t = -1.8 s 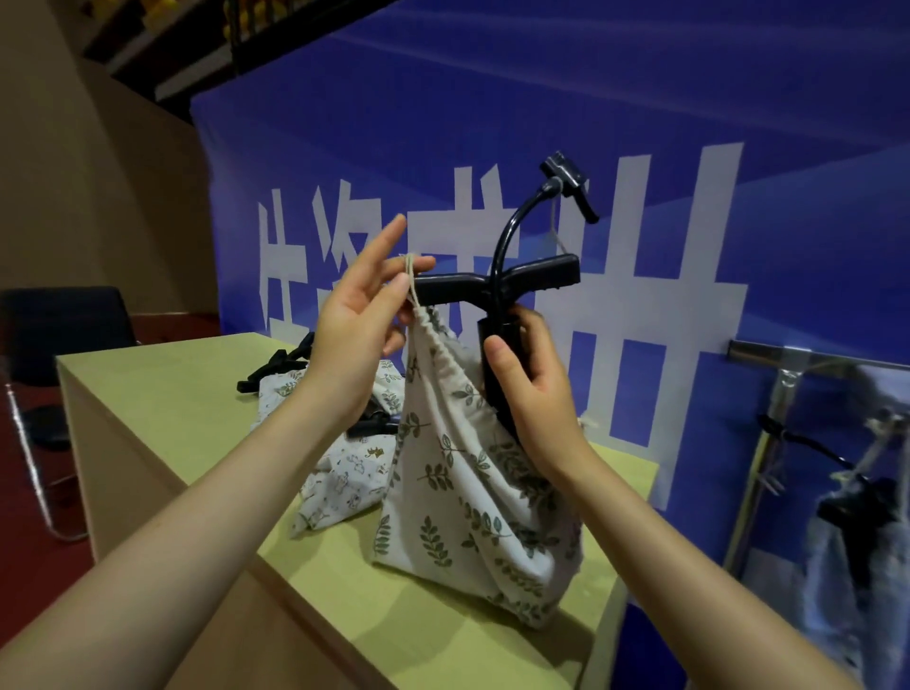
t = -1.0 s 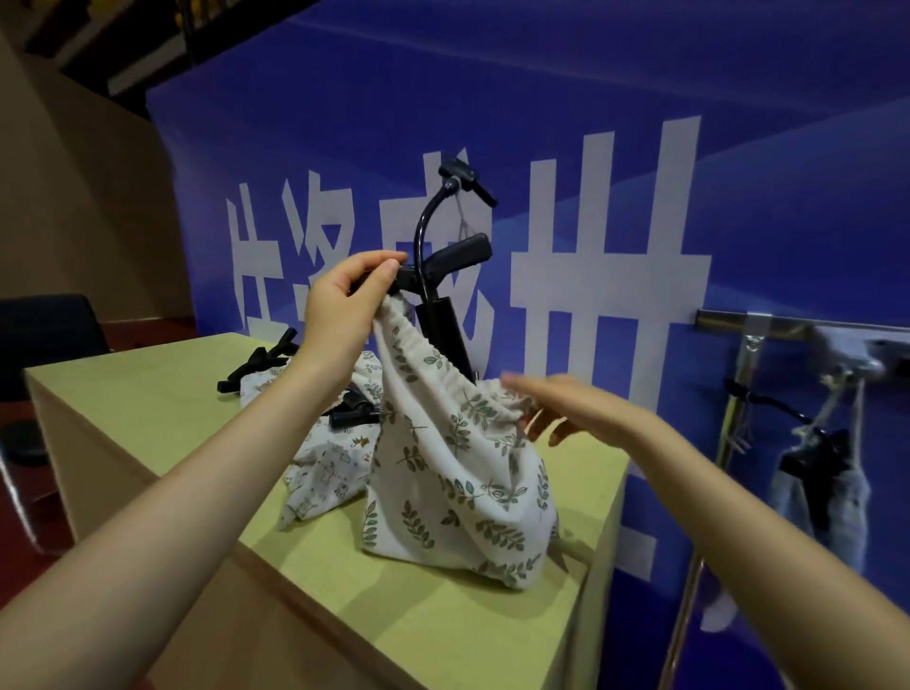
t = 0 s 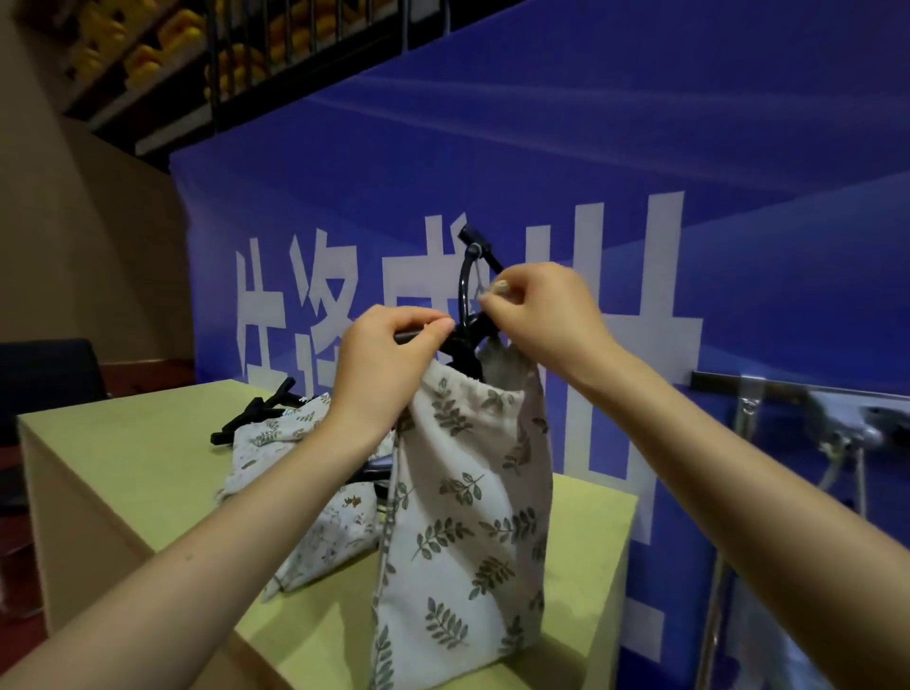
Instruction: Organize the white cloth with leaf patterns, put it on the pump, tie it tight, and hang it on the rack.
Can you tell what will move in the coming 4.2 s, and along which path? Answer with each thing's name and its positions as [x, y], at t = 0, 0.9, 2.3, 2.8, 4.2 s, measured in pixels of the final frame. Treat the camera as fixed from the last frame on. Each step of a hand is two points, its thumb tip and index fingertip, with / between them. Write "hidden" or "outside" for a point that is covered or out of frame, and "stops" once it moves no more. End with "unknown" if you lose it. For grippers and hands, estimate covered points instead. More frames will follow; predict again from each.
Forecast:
white leaf-patterned drawstring bag: [462, 512] [510, 523] [652, 559] [859, 672] outside
black hand pump: [465, 356] [489, 343] [591, 358] [786, 461] outside
left hand: [450, 313]/[458, 311] [457, 314]/[488, 312] [604, 323]/[650, 325] [781, 399]/[785, 424] outside
right hand: [490, 290]/[497, 312] [507, 339]/[514, 340] [602, 261]/[631, 262] [771, 336]/[827, 344] outside

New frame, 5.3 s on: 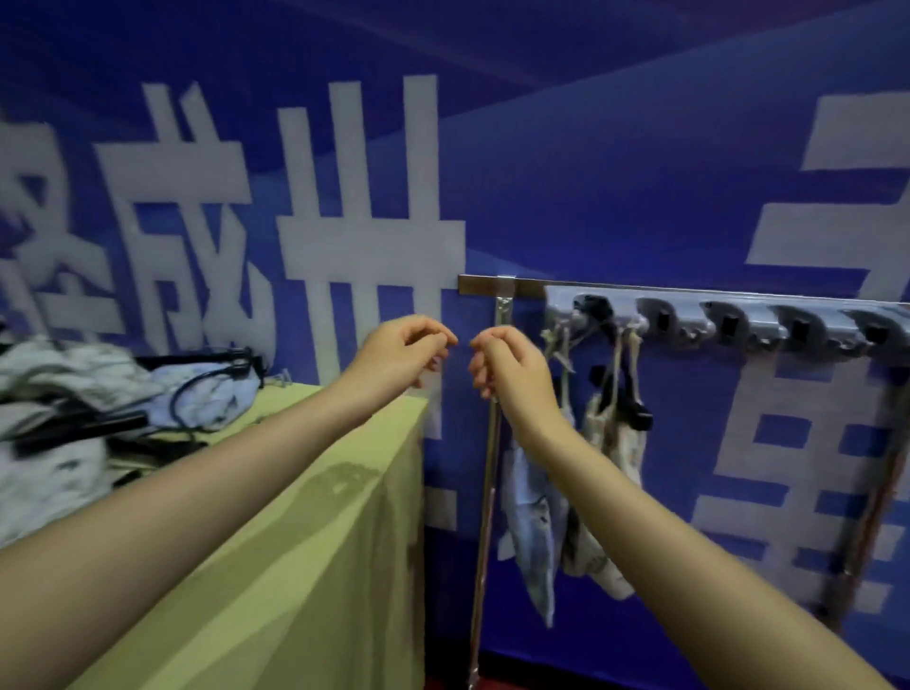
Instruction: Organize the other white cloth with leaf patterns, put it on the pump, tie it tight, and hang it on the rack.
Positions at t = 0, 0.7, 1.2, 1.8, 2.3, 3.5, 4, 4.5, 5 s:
white leaf-patterned drawstring bag: [71, 373] [71, 373] [46, 378] [109, 322] [133, 404] [139, 419] [170, 411] [165, 430] [166, 434]
left hand: [434, 333]/[452, 340] outside/[20, 424] [0, 432]/[9, 468] outside [134, 390]/[146, 395] [75, 401]/[108, 398] [98, 410]/[125, 432] [23, 400]/[90, 411] [33, 397]/[61, 419]
right hand: [478, 343]/[468, 352] [182, 418]/[178, 440] [95, 398]/[116, 404] [61, 226]/[44, 240] [173, 378]/[156, 383] [114, 401]/[95, 410] [186, 361]/[178, 370] [265, 384]/[250, 391] [292, 413]/[296, 417]

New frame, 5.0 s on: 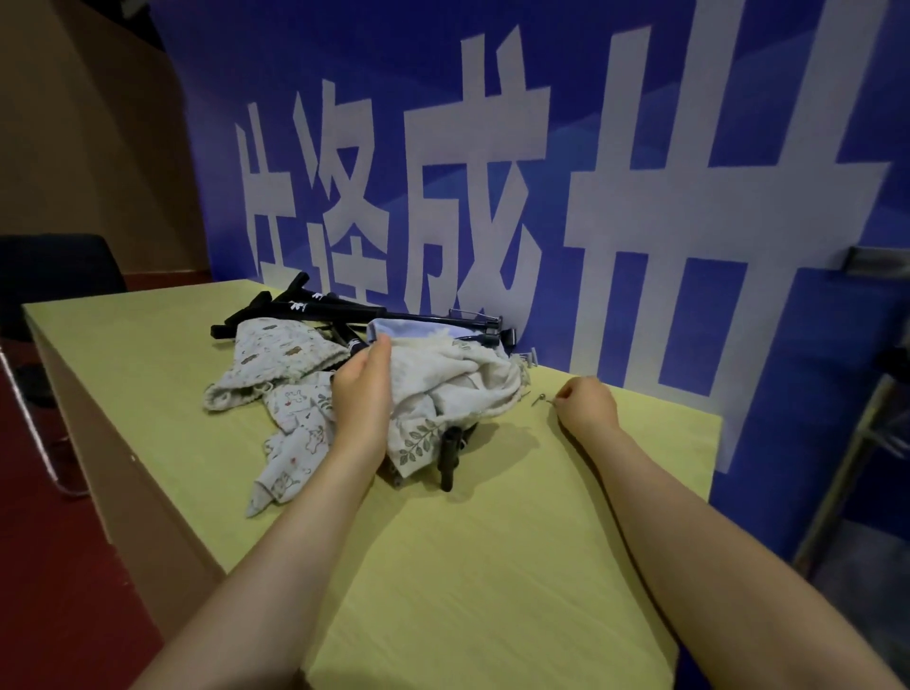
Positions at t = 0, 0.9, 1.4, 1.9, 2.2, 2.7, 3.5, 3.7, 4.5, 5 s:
white leaf-patterned drawstring bag: [438, 391] [408, 389] [410, 387] [405, 388] [381, 381] [341, 389] [333, 392] [336, 392] [326, 378] [437, 471]
black hand pump: [341, 312] [341, 312] [341, 312] [341, 312] [341, 312] [341, 312] [325, 308] [329, 311] [372, 142] [388, 176]
small metal inflation needle: [555, 401] [433, 400] hidden hidden hidden hidden hidden hidden hidden hidden
left hand: [385, 332]/[400, 357] [365, 321]/[406, 331] [366, 322]/[405, 331] [341, 321]/[372, 331] [322, 321]/[306, 301] [316, 343]/[327, 338] [309, 357]/[317, 390] [310, 355]/[321, 387] [285, 335]/[297, 313] [421, 426]/[442, 421]
right hand: [562, 397]/[562, 402] [427, 398]/[426, 404] [447, 400]/[435, 374] [476, 362]/[466, 353] [461, 384]/[459, 410] [464, 388]/[453, 400] [458, 313]/[469, 308] [452, 332]/[476, 334] [546, 276]/[563, 279] [600, 364]/[612, 366]

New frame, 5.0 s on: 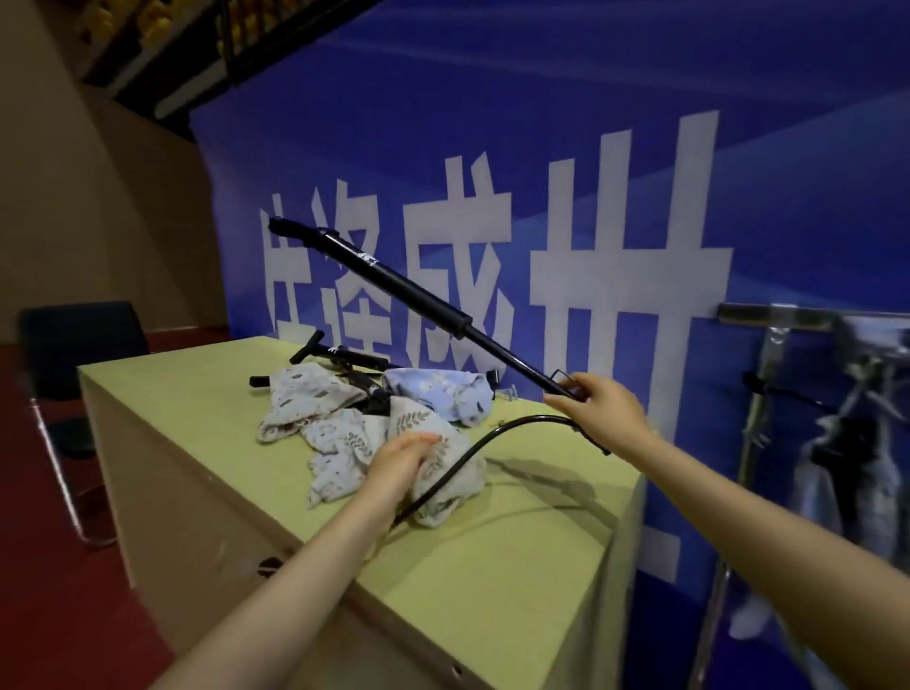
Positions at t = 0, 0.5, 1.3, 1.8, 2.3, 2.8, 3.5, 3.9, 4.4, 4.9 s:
white leaf-patterned drawstring bag: [438, 458] [422, 470] stops
black hand pump: [405, 290] [324, 414] [349, 380] [359, 381] [384, 389] [420, 382] [394, 380] [425, 403] [437, 426] [469, 447]
left hand: [426, 440]/[440, 437] [325, 375]/[342, 390] [368, 358]/[383, 370] [404, 378]/[419, 381] [422, 386]/[436, 394] [416, 351]/[418, 372] [357, 345]/[391, 350] [398, 361]/[421, 365] [414, 360]/[415, 346] [366, 354]/[382, 343]
right hand: [543, 393]/[554, 394] [550, 482]/[551, 464] [602, 409]/[564, 422] [559, 400]/[521, 420] [515, 412]/[509, 383] [475, 435]/[464, 424] [443, 452]/[429, 455] [443, 456]/[450, 431] [458, 442]/[434, 480] [452, 458]/[438, 475]

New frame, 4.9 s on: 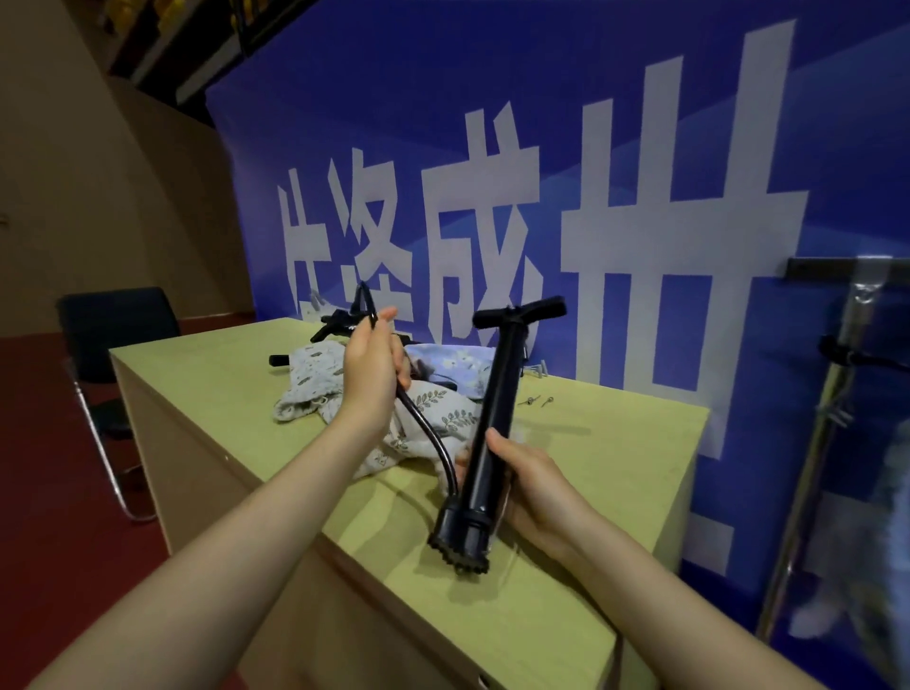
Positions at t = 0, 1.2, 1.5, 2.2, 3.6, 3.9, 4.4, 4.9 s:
white leaf-patterned drawstring bag: [434, 424] [434, 424] [434, 424] [434, 424] [434, 424] [434, 424] [426, 441] [445, 442]
black hand pump: [495, 420] [466, 435] [464, 439] [461, 441] [461, 444] [482, 429] [552, 352] [587, 323]
left hand: [379, 319]/[396, 308] [417, 300]/[424, 314] [413, 313]/[425, 320] [404, 325]/[412, 317] [397, 327]/[384, 318] [398, 317]/[369, 302] [490, 494]/[461, 492] [438, 365]/[460, 376]
right hand: [476, 432]/[460, 451] [465, 438]/[451, 469] [469, 439]/[444, 463] [472, 432]/[442, 469] [459, 440]/[448, 484] [468, 462]/[463, 459] [539, 372]/[531, 389] [527, 342]/[527, 348]

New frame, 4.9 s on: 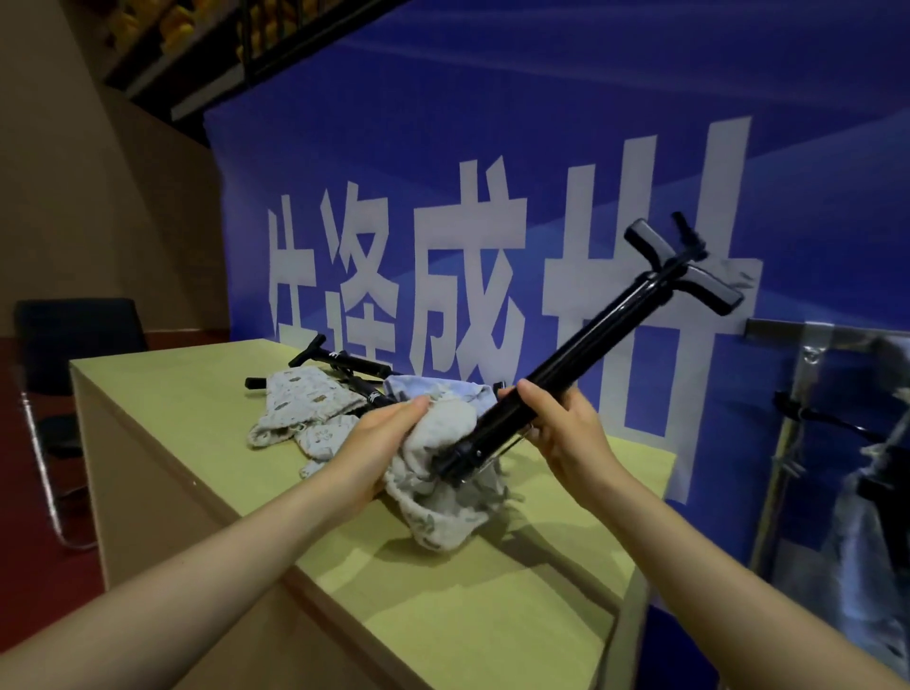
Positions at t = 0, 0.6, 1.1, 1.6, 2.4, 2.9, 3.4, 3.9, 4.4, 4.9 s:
white leaf-patterned drawstring bag: [441, 477] [387, 421] [416, 493] [431, 523] [438, 413] [472, 447] [481, 459] [475, 469] stops
black hand pump: [569, 367] [504, 347] [431, 339] [409, 375] [393, 301] [417, 313] [465, 313] [483, 329] [467, 324] [458, 320]
left hand: [425, 399]/[446, 411] [368, 323]/[409, 331] [402, 282]/[427, 299] [397, 301]/[406, 333] [417, 301]/[405, 317] [440, 311]/[420, 350] [492, 309]/[486, 315] [453, 368]/[425, 381] [412, 353]/[415, 361] [411, 331]/[430, 343]
right hand: [512, 382]/[512, 387] [426, 409]/[436, 391] [421, 372]/[409, 371] [466, 374]/[412, 404] [518, 255]/[500, 243] [541, 227]/[548, 230] [490, 216]/[488, 240] [526, 224]/[528, 236] [504, 218]/[507, 228] [494, 209]/[500, 220]

